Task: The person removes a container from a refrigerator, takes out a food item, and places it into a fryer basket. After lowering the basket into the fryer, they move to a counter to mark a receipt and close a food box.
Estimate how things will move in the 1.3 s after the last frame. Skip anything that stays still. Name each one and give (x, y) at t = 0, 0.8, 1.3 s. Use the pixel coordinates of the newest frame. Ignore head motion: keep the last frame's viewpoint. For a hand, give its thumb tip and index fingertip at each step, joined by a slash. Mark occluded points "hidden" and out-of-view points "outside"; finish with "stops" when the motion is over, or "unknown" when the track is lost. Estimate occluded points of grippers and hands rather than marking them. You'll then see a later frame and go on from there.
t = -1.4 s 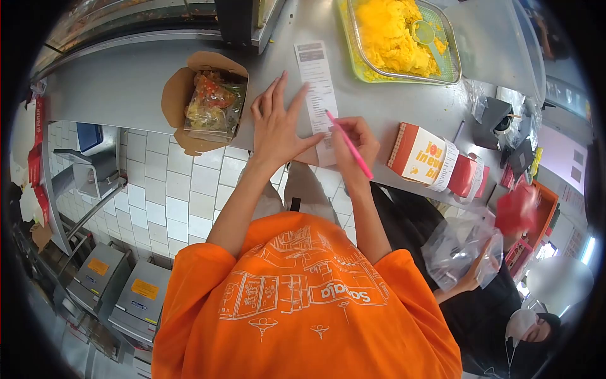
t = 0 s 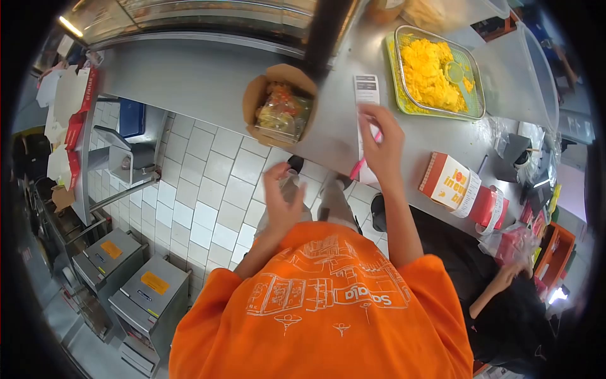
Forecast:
brown cardboard food box: (281, 107) (281, 107) (301, 129)
clear plastic sauce packet: (284, 100) (326, 125) (311, 127)
left hand: (306, 182)/(296, 164) (262, 140)/(263, 129) (293, 164)/(299, 140)
right hand: (364, 124)/(362, 106) (321, 117)/(322, 110) (340, 132)/(336, 117)

